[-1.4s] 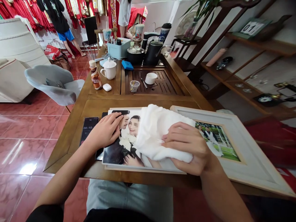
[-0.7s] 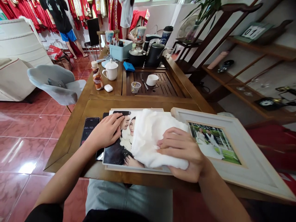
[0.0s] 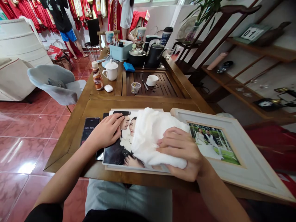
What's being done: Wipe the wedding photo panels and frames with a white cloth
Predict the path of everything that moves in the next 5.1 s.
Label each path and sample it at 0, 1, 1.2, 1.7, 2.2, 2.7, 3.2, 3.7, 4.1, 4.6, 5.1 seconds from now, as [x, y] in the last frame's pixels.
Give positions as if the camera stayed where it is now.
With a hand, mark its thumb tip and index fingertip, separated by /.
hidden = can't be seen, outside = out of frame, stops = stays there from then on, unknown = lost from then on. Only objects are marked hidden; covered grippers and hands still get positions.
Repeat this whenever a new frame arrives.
white cloth: [157, 138] [151, 131] [150, 136] [148, 140] [149, 129] [149, 131] [150, 141] [150, 130] [150, 128] [148, 134] [148, 136]
right hand: [166, 159]/[157, 154] [158, 155]/[147, 145] [161, 159]/[147, 149] [161, 162]/[145, 152] [159, 153]/[146, 143] [159, 156]/[146, 146] [162, 160]/[147, 153] [159, 152]/[148, 145] [158, 151]/[148, 142] [155, 156]/[144, 147] [155, 158]/[144, 149]

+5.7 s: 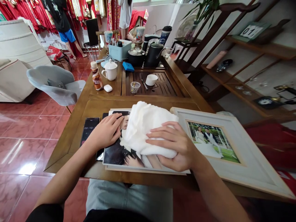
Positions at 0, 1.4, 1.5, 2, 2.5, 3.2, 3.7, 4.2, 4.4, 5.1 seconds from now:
white cloth: [149, 129] [151, 128] [151, 127] [159, 140] [149, 144] [123, 159] [129, 158] [156, 156] [156, 141] [149, 150]
right hand: [158, 152]/[146, 144] [153, 149]/[144, 137] [151, 147]/[142, 132] [159, 165]/[147, 144] [154, 172]/[136, 146] [135, 200]/[109, 162] [142, 196]/[118, 158] [159, 183]/[145, 152] [153, 162]/[144, 137] [152, 179]/[137, 150]

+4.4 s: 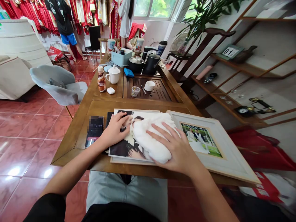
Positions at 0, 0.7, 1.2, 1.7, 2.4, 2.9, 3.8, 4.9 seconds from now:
white cloth: [156, 136] [150, 144] [146, 126] [145, 145] [153, 132] [178, 157] [198, 134] [203, 139]
left hand: [129, 127]/[132, 117] [128, 127]/[132, 118] [125, 122]/[130, 118] [123, 122]/[130, 118] [122, 124]/[129, 119] [122, 123]/[125, 117] [118, 118]/[116, 112] [123, 118]/[120, 112]
right hand: [154, 155]/[146, 133] [153, 169]/[141, 143] [145, 145]/[138, 124] [151, 170]/[136, 145] [150, 150]/[145, 130] [184, 172]/[176, 157] [190, 146]/[189, 130] [165, 135]/[171, 139]

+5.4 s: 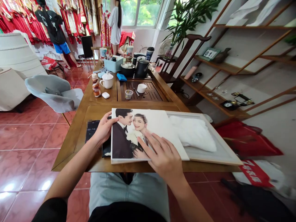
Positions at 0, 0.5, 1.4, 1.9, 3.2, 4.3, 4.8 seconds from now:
white cloth: [192, 133] [192, 133] [192, 133] [192, 133] [192, 133] [155, 138] [150, 131]
white wedding portrait panel with yellow stand: [145, 134] [190, 119] [141, 141] [142, 143] [138, 144] stops
left hand: [119, 118]/[117, 111] [105, 108]/[112, 108] [117, 117]/[117, 121] [117, 120]/[119, 123] [128, 133]/[132, 128] [129, 136]/[133, 128] [133, 143]/[133, 128]
right hand: [148, 148]/[136, 138] [167, 133]/[172, 119] [153, 155]/[153, 144] [149, 158]/[151, 146] [171, 164]/[168, 172] [167, 156]/[158, 143] [149, 146]/[140, 128]

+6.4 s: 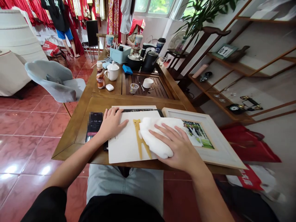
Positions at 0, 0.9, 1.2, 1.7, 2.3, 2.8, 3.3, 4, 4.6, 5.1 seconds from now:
white cloth: [160, 136] [157, 126] [165, 144] [157, 122] [160, 130] [162, 137] [157, 124] [158, 129] [160, 138] [145, 149]
left hand: [127, 120]/[125, 112] [138, 138]/[133, 114] [138, 139]/[134, 115] [136, 139]/[134, 115] [135, 139]/[134, 115] [137, 138]/[135, 114] [135, 140]/[136, 115] [136, 140]/[136, 115] [130, 124]/[134, 116] [130, 124]/[135, 116]
right hand: [157, 151]/[150, 132] [151, 140]/[145, 125] [161, 161]/[152, 142] [149, 134]/[144, 119] [152, 145]/[147, 127] [155, 154]/[150, 134] [148, 137]/[146, 121] [150, 143]/[148, 126] [150, 156]/[145, 137] [137, 177]/[127, 151]

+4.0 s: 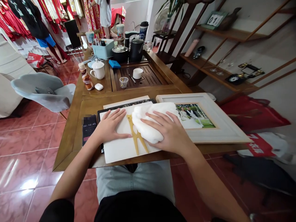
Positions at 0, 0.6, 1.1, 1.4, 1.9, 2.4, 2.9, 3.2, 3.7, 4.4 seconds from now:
white cloth: [153, 121] [154, 130] [141, 145] [156, 133] [154, 135] [144, 141] [158, 131] [152, 112] [164, 134] [153, 117]
left hand: [132, 137]/[128, 112] [123, 122]/[127, 113] stops
right hand: [147, 137]/[141, 120] [148, 151]/[139, 132] [138, 175]/[124, 150] [152, 153]/[143, 134] [145, 158]/[135, 137] [138, 171]/[128, 146] [151, 147]/[144, 131] [142, 126]/[141, 111] [156, 152]/[149, 134] [145, 131]/[142, 116]

